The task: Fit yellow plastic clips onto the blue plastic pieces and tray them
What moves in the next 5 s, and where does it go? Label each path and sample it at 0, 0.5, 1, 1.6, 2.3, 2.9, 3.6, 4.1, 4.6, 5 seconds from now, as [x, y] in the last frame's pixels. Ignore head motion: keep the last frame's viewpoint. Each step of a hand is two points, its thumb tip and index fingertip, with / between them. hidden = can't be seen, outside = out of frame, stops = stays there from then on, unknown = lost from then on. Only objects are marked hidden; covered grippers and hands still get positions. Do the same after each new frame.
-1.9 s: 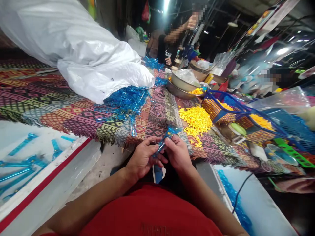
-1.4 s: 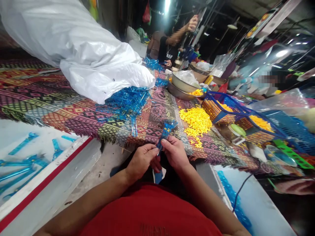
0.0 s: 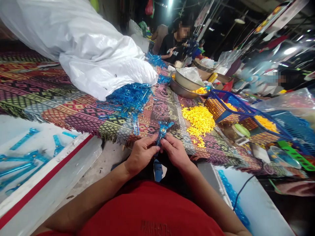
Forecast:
translucent blue plastic piece with flared head: [161, 135] [161, 136] [161, 136] [162, 137] [152, 133] [150, 131] [153, 133] [171, 143] [167, 142] [164, 138]
left hand: [159, 148]/[163, 136] [160, 147]/[160, 134] [160, 148]/[162, 135] [155, 141]/[156, 134] [165, 135]/[162, 132] [161, 132]/[157, 131] [163, 138]/[162, 135] [169, 157]/[169, 155] [165, 153]/[167, 155] [164, 150]/[167, 138]
right hand: [162, 140]/[162, 151] [163, 139]/[163, 150] [161, 140]/[161, 147] [160, 141]/[159, 142] [155, 148]/[155, 157] [154, 153]/[153, 154] [158, 152]/[153, 153] [165, 147]/[162, 135] [168, 140]/[168, 129] [164, 143]/[164, 147]

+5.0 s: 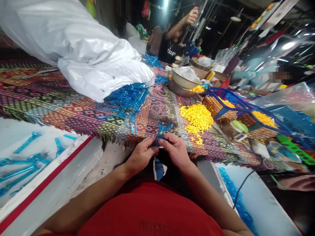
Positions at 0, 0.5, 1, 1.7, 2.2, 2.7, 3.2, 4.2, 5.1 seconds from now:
translucent blue plastic piece with flared head: [160, 136] [160, 137] [158, 139] [157, 132] [151, 135] [150, 132] [166, 147] [159, 152] [161, 149]
left hand: [160, 148]/[163, 136] [158, 149]/[161, 137] [157, 149]/[161, 142] [155, 150]/[155, 153] [154, 138]/[154, 137] [157, 132]/[153, 133] [164, 156]/[164, 156] [157, 160]/[163, 159] [162, 156]/[160, 158]
right hand: [160, 140]/[160, 145] [161, 138]/[161, 143] [158, 138]/[159, 141] [156, 136]/[153, 138] [149, 146]/[149, 148] [149, 149]/[151, 164] [157, 159]/[155, 142] [162, 153]/[158, 146] [165, 153]/[161, 144]

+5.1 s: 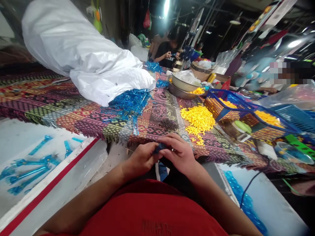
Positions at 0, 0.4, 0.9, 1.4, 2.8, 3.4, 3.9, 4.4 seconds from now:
translucent blue plastic piece with flared head: [159, 147] [100, 134] hidden hidden hidden hidden hidden hidden
translucent blue plastic piece: [135, 126] [135, 126] [135, 126] [134, 124] [150, 133] [152, 134] [147, 122] [148, 123]
left hand: [161, 154]/[160, 156] [103, 138]/[103, 134] [120, 124]/[122, 122] [138, 120]/[135, 114] [156, 131]/[155, 128] [159, 133]/[157, 130] [151, 125]/[150, 120] [151, 126]/[150, 123]
right hand: [163, 150]/[159, 142] [167, 137]/[165, 132] [175, 135]/[173, 134] [174, 132]/[174, 133] [160, 130]/[159, 131] [160, 134]/[159, 137] [165, 129]/[163, 129] [160, 127]/[159, 127]

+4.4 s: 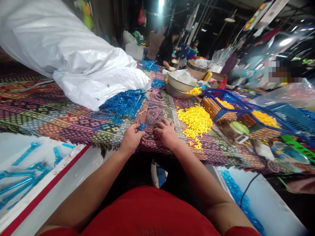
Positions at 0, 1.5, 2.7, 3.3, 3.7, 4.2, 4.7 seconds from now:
translucent blue plastic piece: [142, 129] [144, 155] [157, 158] [160, 162] [152, 160] [149, 153] [148, 152]
small yellow plastic clip: hidden hidden hidden [161, 154] [156, 146] [152, 139] [151, 139]
left hand: [146, 132]/[145, 128] [151, 144]/[149, 144] [160, 154]/[162, 157] [164, 155]/[164, 161] [157, 146]/[156, 152] [154, 141]/[154, 145] [153, 140]/[153, 145]
right hand: [156, 132]/[154, 132] [191, 143]/[189, 145] [166, 155]/[158, 156] [169, 154]/[162, 152] [180, 140]/[179, 142] [172, 136]/[172, 139] [170, 137]/[169, 141]

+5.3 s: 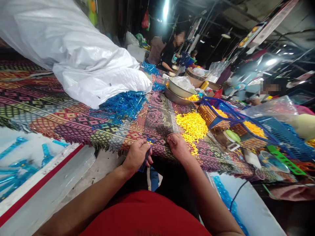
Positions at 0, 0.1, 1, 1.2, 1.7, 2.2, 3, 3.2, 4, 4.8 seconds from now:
translucent blue plastic piece: [147, 155] [146, 155] [145, 155] [146, 154] [145, 155] [149, 145] [151, 146] [151, 146] [153, 149] [157, 150]
small yellow plastic clip: [150, 142] [149, 142] [148, 142] [149, 142] [148, 144] [149, 145] [151, 148] [151, 148] [153, 152] [157, 152]
left hand: [151, 144]/[150, 148] [151, 144]/[150, 148] [151, 144]/[150, 149] [151, 144]/[150, 149] [149, 145]/[149, 148] [149, 146]/[150, 150] [150, 150]/[150, 152] [150, 152]/[150, 154] [154, 152]/[153, 158] [157, 156]/[160, 155]
right hand: [169, 139]/[167, 143] [169, 140]/[167, 142] [166, 139]/[163, 141] [163, 141]/[162, 143] [161, 143]/[158, 145] [159, 146]/[159, 148] [157, 147]/[156, 151] [158, 148]/[157, 151] [160, 150]/[156, 150] [165, 154]/[159, 150]

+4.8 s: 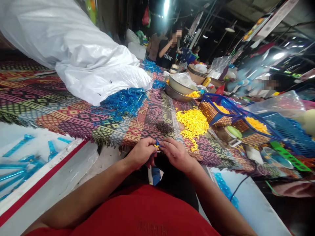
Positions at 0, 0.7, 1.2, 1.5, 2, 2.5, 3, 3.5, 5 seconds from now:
left hand: [157, 151]/[159, 149] [157, 151]/[159, 152] [155, 148]/[157, 148] [152, 149]/[155, 148] [152, 147]/[155, 148] [156, 146]/[158, 147] [155, 145]/[157, 148] [157, 145]/[160, 144] [154, 145]/[156, 148]
right hand: [164, 149]/[158, 145] [165, 147]/[159, 145] [161, 143]/[156, 143] [158, 142]/[153, 143] [159, 142]/[154, 140] [159, 144]/[155, 142] [160, 145]/[154, 143] [159, 145]/[154, 144] [159, 144]/[154, 140]

